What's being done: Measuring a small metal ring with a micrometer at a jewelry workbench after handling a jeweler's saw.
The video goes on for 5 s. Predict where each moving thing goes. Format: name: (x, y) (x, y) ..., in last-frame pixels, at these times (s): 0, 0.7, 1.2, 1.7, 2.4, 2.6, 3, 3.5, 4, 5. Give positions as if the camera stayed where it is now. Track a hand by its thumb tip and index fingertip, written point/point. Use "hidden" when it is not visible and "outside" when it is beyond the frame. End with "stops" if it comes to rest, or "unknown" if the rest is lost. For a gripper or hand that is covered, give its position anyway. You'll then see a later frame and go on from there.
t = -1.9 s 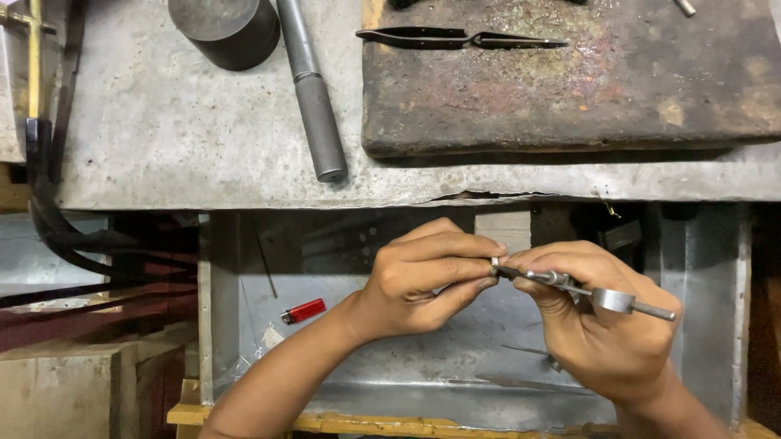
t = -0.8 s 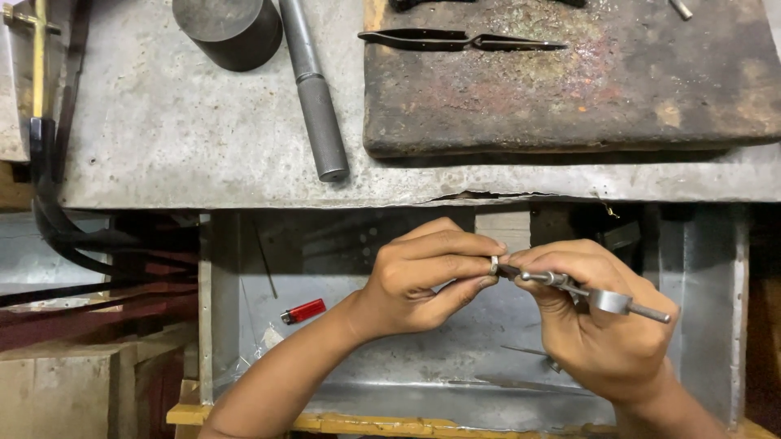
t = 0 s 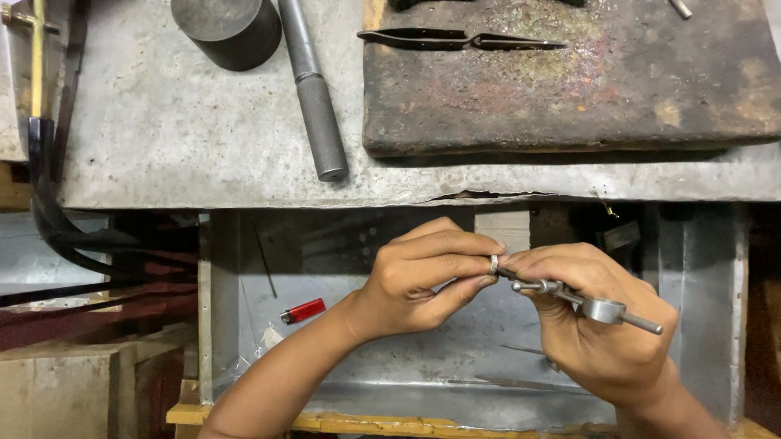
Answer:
steel spring dividers: (576, 298) (576, 299) (576, 298) (575, 301) (578, 293) (579, 292) (588, 285) (583, 293) (568, 264) (568, 278)
right hand: (521, 280)/(527, 271) (520, 282)/(528, 271) (522, 280)/(527, 272) (520, 279)/(527, 272) (519, 277)/(527, 269) (517, 277)/(527, 268) (523, 279)/(534, 269) (520, 281)/(527, 270) (521, 263)/(549, 238) (524, 276)/(533, 261)

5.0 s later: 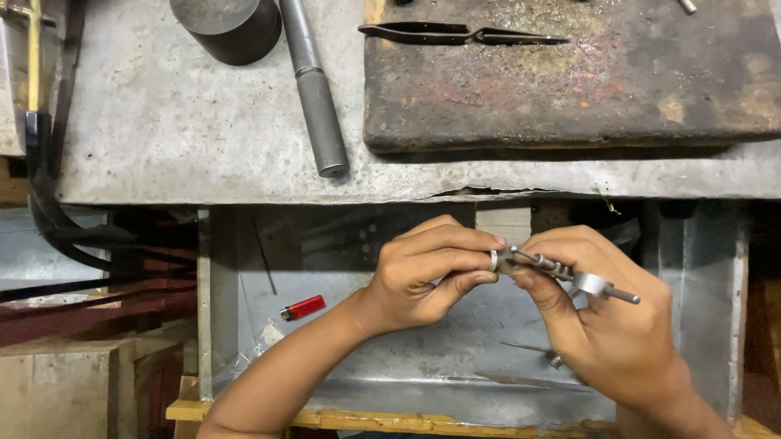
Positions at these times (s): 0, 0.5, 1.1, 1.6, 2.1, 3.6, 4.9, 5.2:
steel spring dividers: (569, 276) (587, 282) (583, 291) (581, 293) (573, 301) (607, 276) (585, 268) (588, 270)
right hand: (525, 273)/(534, 258) (522, 274)/(535, 265) (522, 277)/(526, 268) (520, 277)/(525, 270) (516, 279)/(517, 277) (536, 276)/(552, 264) (552, 257)/(557, 235) (551, 257)/(559, 242)

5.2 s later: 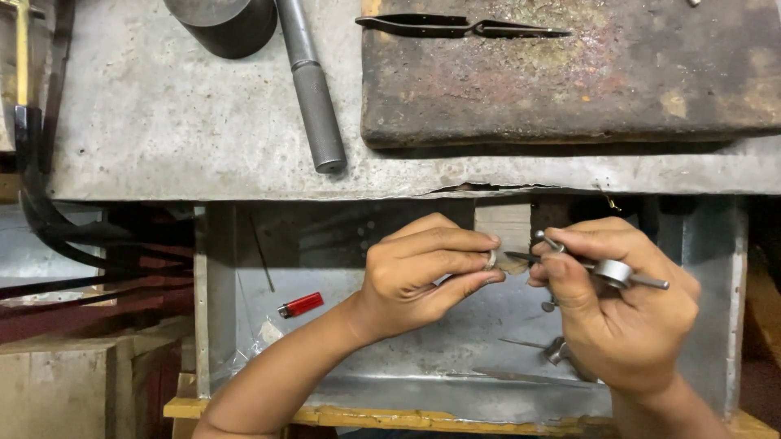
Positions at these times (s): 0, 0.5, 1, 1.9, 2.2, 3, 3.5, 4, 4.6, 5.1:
right hand: (550, 255)/(559, 239) (537, 259)/(531, 252) (530, 264)/(527, 254) (556, 250)/(554, 235) (547, 255)/(552, 239) (527, 265)/(528, 256) stops

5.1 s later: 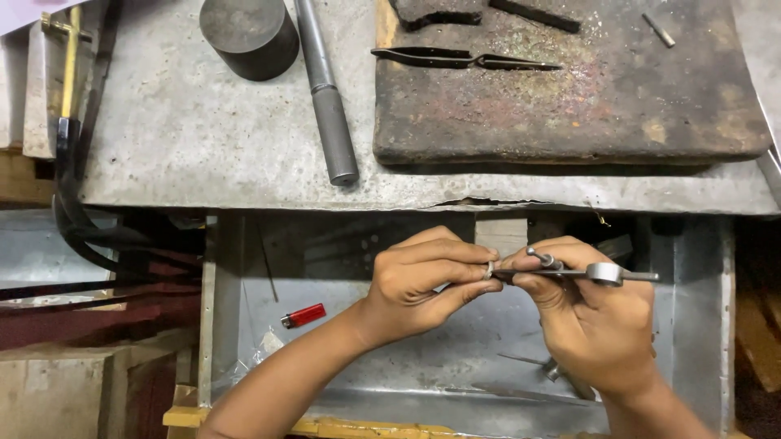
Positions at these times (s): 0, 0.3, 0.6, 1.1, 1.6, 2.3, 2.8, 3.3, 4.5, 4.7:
steel spring dividers: (574, 273) (574, 270) (575, 270) (576, 272) (587, 267) (581, 280) (577, 288) stops
left hand: (498, 288)/(490, 274) (498, 288)/(488, 274) (499, 289)/(489, 275) (499, 288)/(489, 274) (491, 277)/(488, 255) (490, 272)/(486, 262) (486, 275)/(489, 264) stops

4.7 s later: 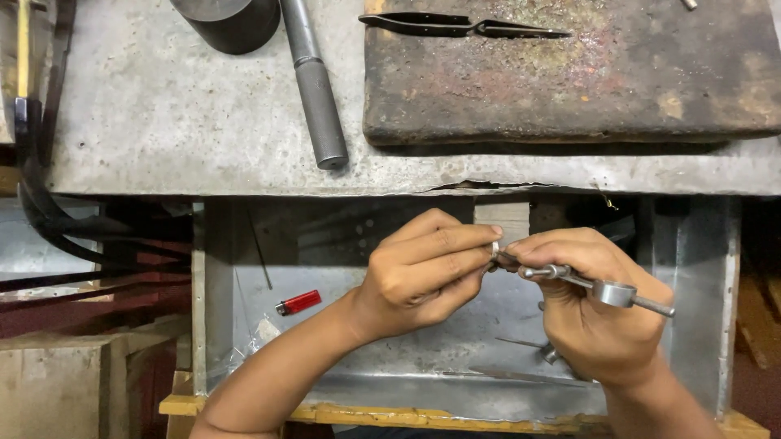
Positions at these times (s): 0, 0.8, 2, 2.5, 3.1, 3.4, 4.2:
steel spring dividers: (583, 282) (579, 288) (575, 287) (601, 267) (589, 261) (590, 253) (582, 256)
right hand: (526, 260)/(528, 257) (541, 251)/(526, 259) (533, 256)/(522, 261) (544, 259)/(545, 255) (531, 254)/(521, 251) (530, 248)/(527, 243) (523, 255)/(523, 247)

